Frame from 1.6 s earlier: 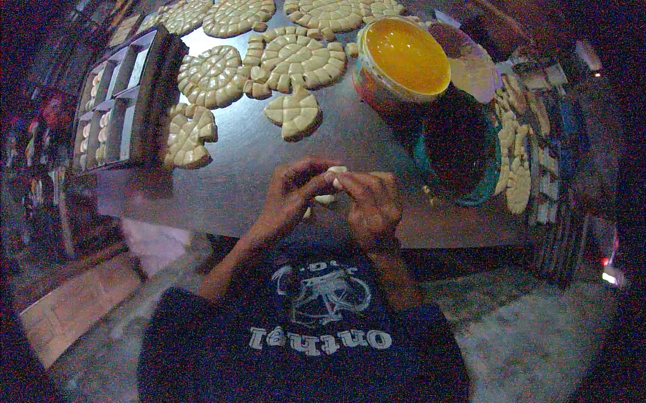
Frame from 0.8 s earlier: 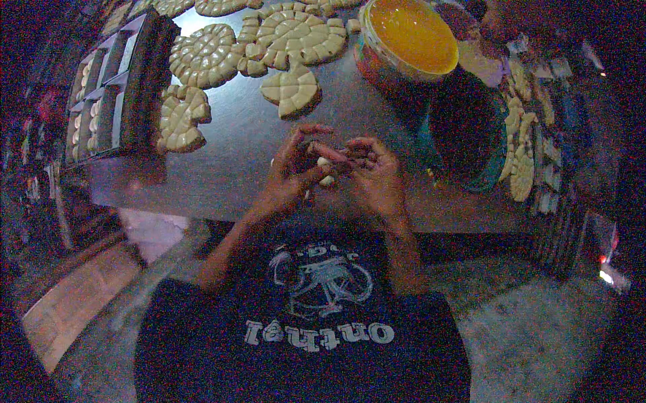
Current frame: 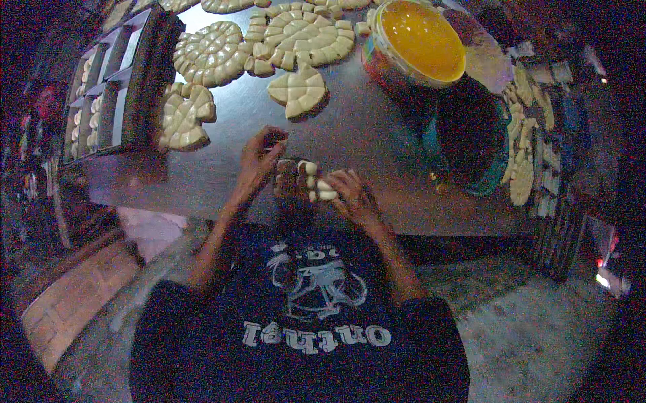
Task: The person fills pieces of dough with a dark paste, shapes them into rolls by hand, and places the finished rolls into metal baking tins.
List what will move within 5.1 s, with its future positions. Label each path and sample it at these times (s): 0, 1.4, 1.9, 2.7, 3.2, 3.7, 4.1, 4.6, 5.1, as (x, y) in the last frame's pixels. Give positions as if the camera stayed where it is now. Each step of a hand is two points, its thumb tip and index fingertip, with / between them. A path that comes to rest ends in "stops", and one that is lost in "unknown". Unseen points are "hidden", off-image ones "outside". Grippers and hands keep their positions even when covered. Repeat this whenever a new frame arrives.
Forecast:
pale dough piece: (294, 112) (389, 131) (410, 136) (433, 141) (443, 159) (457, 139) (437, 145) (360, 131) (352, 153)
left hand: (284, 143)/(283, 137) (378, 107)/(376, 113) (434, 213)/(438, 188) (361, 147)/(359, 144) (353, 156)/(349, 153) (425, 158)/(428, 159) (416, 146)/(420, 152) (363, 135)/(360, 135) (347, 149)/(347, 141)
right hand: (334, 199)/(324, 177) (390, 138)/(394, 121) (417, 164)/(416, 147) (438, 149)/(428, 138) (441, 162)/(432, 157) (460, 150)/(451, 119) (447, 161)/(449, 125) (380, 176)/(384, 153) (372, 157)/(362, 136)

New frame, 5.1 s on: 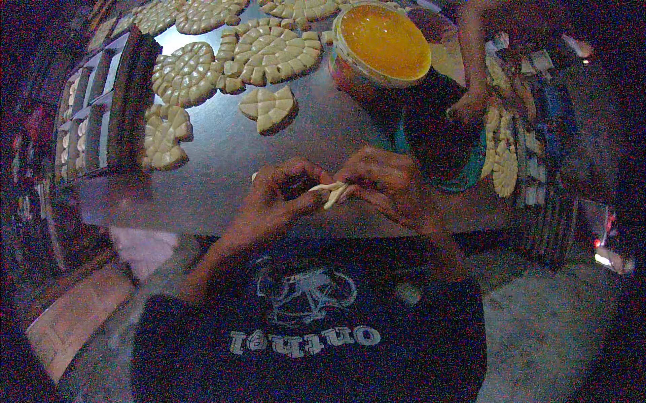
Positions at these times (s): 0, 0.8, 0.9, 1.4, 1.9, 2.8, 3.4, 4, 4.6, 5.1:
pale dough piece: (331, 192) (314, 167) (313, 164) (311, 181) (314, 183) (306, 187) (296, 192) hidden hidden hidden
bunch of dough rolls: (277, 199) (277, 199) (277, 199) (277, 199) (277, 199) (277, 199) (277, 201) (276, 218) (271, 232) (161, 167)
left hand: (326, 189)/(325, 178) (306, 175)/(311, 157) (311, 172)/(314, 156) (303, 182)/(310, 167) (304, 188)/(308, 182) (266, 184)/(266, 157) (264, 217)/(264, 175) (269, 222)/(276, 197) (268, 223)/(273, 211) (160, 187)/(189, 164)
right hand: (350, 193)/(341, 174) (331, 176)/(330, 162) (331, 170)/(331, 155) (329, 195)/(311, 179) (319, 185)/(320, 179) (310, 191)/(307, 181) (294, 204)/(293, 180) (270, 231)/(275, 197) (265, 236)/(268, 208) (156, 185)/(169, 161)

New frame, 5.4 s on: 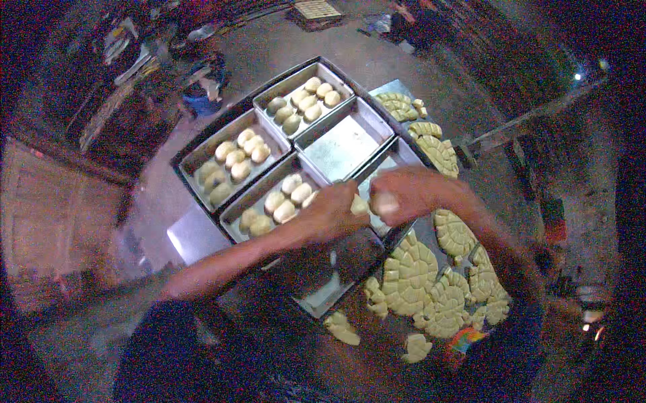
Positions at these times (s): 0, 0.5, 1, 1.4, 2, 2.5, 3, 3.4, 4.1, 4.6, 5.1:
bunch of dough rolls: (370, 205) (338, 140) (352, 139) (356, 138) (354, 137) (353, 133) (349, 132) (358, 130) stops
pale dough piece: hidden hidden hidden hidden hidden hidden hidden hidden (325, 310) (383, 378) (409, 374)
left hand: (366, 220)/(351, 197) (338, 167)/(326, 146) (351, 164)/(335, 129) (350, 161)/(341, 137) (349, 164)/(341, 136) (343, 160)/(339, 133) (341, 159)/(339, 124) (365, 157)/(361, 122) (325, 316)/(321, 305) (381, 382)/(377, 372) outside
right hand: (392, 225)/(383, 201) (357, 156)/(340, 138) (379, 144)/(349, 117) (369, 147)/(346, 127) (370, 143)/(347, 122) (364, 140)/(354, 124) (367, 136)/(348, 121) (424, 190)/(430, 171) (358, 358)/(360, 352) (385, 379)/(391, 374) (392, 390)/(393, 382)

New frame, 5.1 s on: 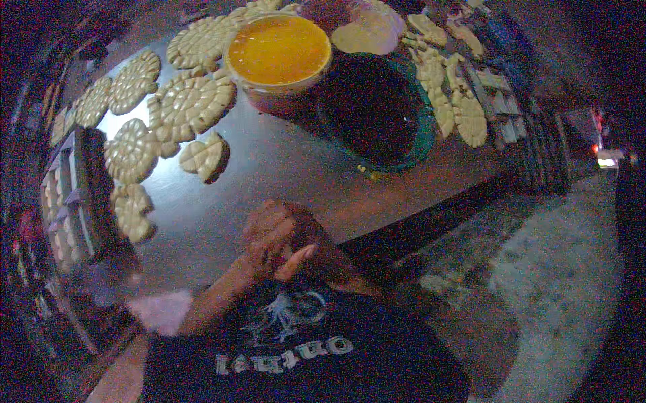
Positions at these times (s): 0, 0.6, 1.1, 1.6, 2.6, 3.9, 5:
pale dough piece: (288, 196) (366, 152) (381, 158) (322, 183) (264, 274) (270, 233) (270, 247)
left hand: (305, 256)/(306, 227) (225, 222)/(224, 216) (235, 222)/(236, 221) (292, 202)/(315, 201) (253, 266)/(259, 255) (263, 224)/(272, 218) (264, 236)/(248, 212)
right hand: (285, 237)/(284, 227) (377, 152)/(374, 158) (376, 157)/(371, 164) (355, 163)/(345, 148) (286, 261)/(275, 244) (285, 246)/(280, 237) (280, 224)/(283, 213)

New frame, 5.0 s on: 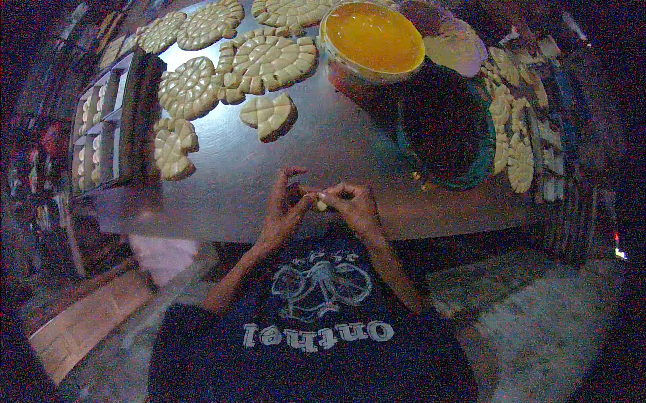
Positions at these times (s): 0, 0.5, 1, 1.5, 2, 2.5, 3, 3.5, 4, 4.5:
pale dough piece: (322, 203) (326, 167) (325, 169) (329, 162) stops
pale dough piece: (266, 132) (266, 132) (268, 140) (286, 184) (314, 160) (355, 172) (392, 185) (419, 154) (428, 162) (393, 143)
left hand: (314, 194)/(303, 170) (265, 137)/(258, 134) (260, 150)/(263, 152) (283, 199)/(283, 197) (303, 164)/(304, 159) (370, 178)/(370, 157) (387, 181)/(386, 167) (261, 168)/(263, 167) (281, 170)/(284, 170) (344, 167)/(362, 173)
right hand: (331, 187)/(334, 178) (330, 186)/(329, 175) (325, 175)/(324, 162) (313, 166)/(311, 152) (322, 174)/(321, 158) (336, 183)/(336, 165) (384, 182)/(383, 164) (419, 158)/(412, 153) (428, 162)/(419, 157) (401, 150)/(394, 127)

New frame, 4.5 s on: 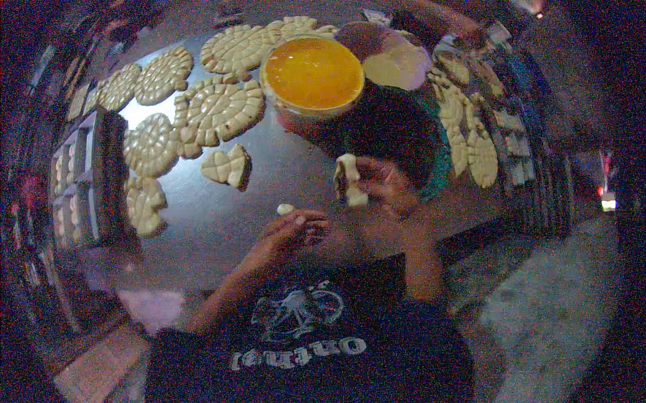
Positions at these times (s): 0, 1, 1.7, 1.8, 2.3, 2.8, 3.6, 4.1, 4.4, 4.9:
pale dough piece: (349, 180) (380, 175) (307, 189) (301, 195) (290, 218) (280, 219) (279, 216) (291, 225) (288, 242) (290, 221)
left hand: (301, 218)/(320, 218) (279, 222)/(288, 221) (270, 192)/(286, 192) (267, 191)/(281, 190) (283, 224)/(280, 214) (266, 207)/(278, 206) (273, 206)/(282, 204) (289, 229)/(290, 224) (289, 241)/(280, 219) (246, 205)/(240, 195)
right hand: (357, 186)/(348, 164) (383, 177)/(375, 169) (324, 193)/(327, 166) (318, 201)/(324, 173) (304, 221)/(294, 206) (297, 229)/(279, 210) (289, 225)/(282, 214) (297, 226)/(296, 221) (301, 243)/(300, 233) (297, 232)/(294, 219)

